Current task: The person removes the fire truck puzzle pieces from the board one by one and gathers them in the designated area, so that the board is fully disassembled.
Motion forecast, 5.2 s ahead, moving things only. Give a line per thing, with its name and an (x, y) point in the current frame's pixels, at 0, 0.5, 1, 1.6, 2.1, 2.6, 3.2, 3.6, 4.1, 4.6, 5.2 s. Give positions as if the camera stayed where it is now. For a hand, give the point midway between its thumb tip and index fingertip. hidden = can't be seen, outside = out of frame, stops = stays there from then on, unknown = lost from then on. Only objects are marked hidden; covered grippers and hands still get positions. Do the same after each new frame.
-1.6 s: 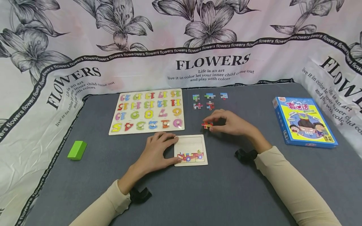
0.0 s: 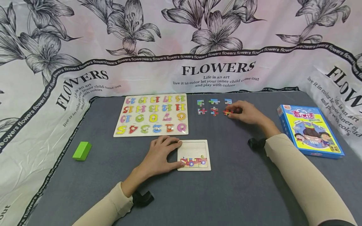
right hand: (229, 113) (229, 111) (232, 111) (233, 110) (231, 108) (211, 125) (196, 146) (193, 149) (189, 157) stops

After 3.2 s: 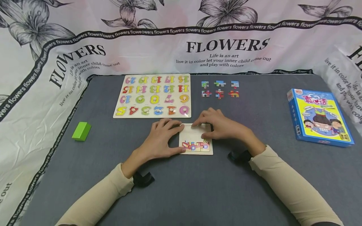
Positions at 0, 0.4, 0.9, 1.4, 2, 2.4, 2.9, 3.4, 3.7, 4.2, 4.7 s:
red and white striped corner jigsaw piece: (186, 146) (186, 146) (186, 146) (186, 146) (186, 146) (186, 145) (187, 145) (187, 144) (190, 139) (199, 125) (206, 114)
right hand: (200, 132) (196, 135) (192, 143) (192, 144) (192, 144) (191, 144) (190, 146) (191, 145) (194, 140) (203, 127) (209, 115)

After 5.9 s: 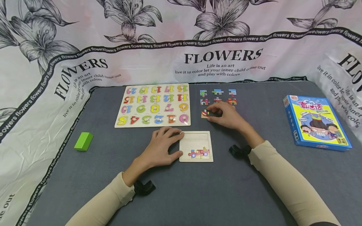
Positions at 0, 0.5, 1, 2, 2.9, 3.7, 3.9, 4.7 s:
right hand: (210, 114) (209, 114) (209, 113) (213, 113) (200, 141) (199, 153) (199, 152) (197, 155)

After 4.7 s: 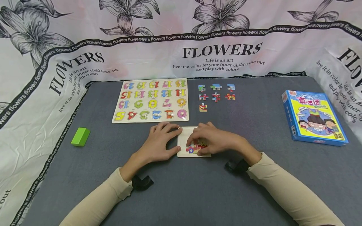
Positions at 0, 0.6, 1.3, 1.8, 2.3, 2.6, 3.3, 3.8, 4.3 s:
red edge jigsaw piece with wheel: (193, 149) (193, 148) (198, 134) (207, 123) (214, 114) (216, 110) stops
right hand: (195, 151) (196, 148) (201, 134) (209, 122) (216, 114) (218, 110) (219, 109) (218, 108) (207, 126)

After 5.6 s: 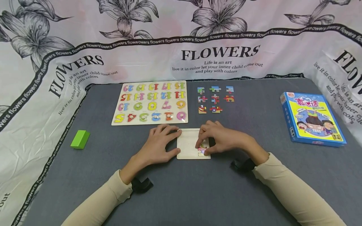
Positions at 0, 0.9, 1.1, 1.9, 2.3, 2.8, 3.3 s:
corner jigsaw piece with wheel: (202, 151) (201, 150) (202, 150) (207, 134) (216, 121) (227, 113) (230, 111)
right hand: (203, 152) (203, 152) (203, 153) (209, 136) (219, 123) (228, 114) (231, 111)

